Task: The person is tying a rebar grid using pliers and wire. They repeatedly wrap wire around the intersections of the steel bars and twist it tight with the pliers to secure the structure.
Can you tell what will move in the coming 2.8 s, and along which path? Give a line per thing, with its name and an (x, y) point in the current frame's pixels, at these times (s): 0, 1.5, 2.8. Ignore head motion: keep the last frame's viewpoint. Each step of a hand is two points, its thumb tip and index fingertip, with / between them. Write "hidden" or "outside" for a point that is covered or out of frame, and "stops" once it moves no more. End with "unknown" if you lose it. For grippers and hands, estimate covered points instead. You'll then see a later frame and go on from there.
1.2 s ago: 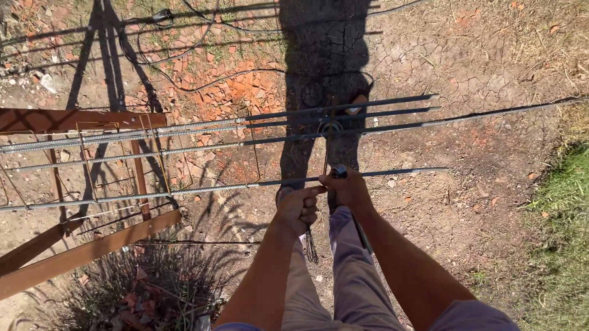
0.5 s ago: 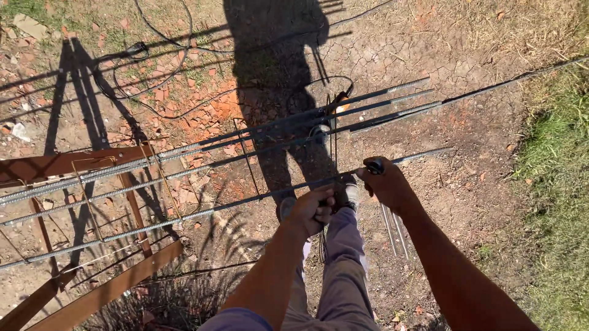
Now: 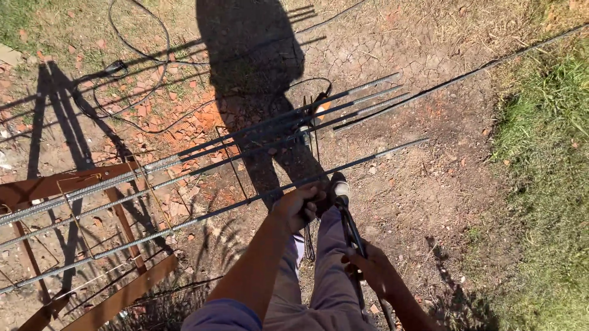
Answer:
long-handled steel pliers: (360, 253) (327, 238) (330, 215)
left hand: (316, 189)/(319, 184) (314, 191)/(316, 190) (355, 204)/(333, 210)
right hand: (347, 251)/(347, 253) (315, 272)/(325, 275) (335, 268)/(342, 265)

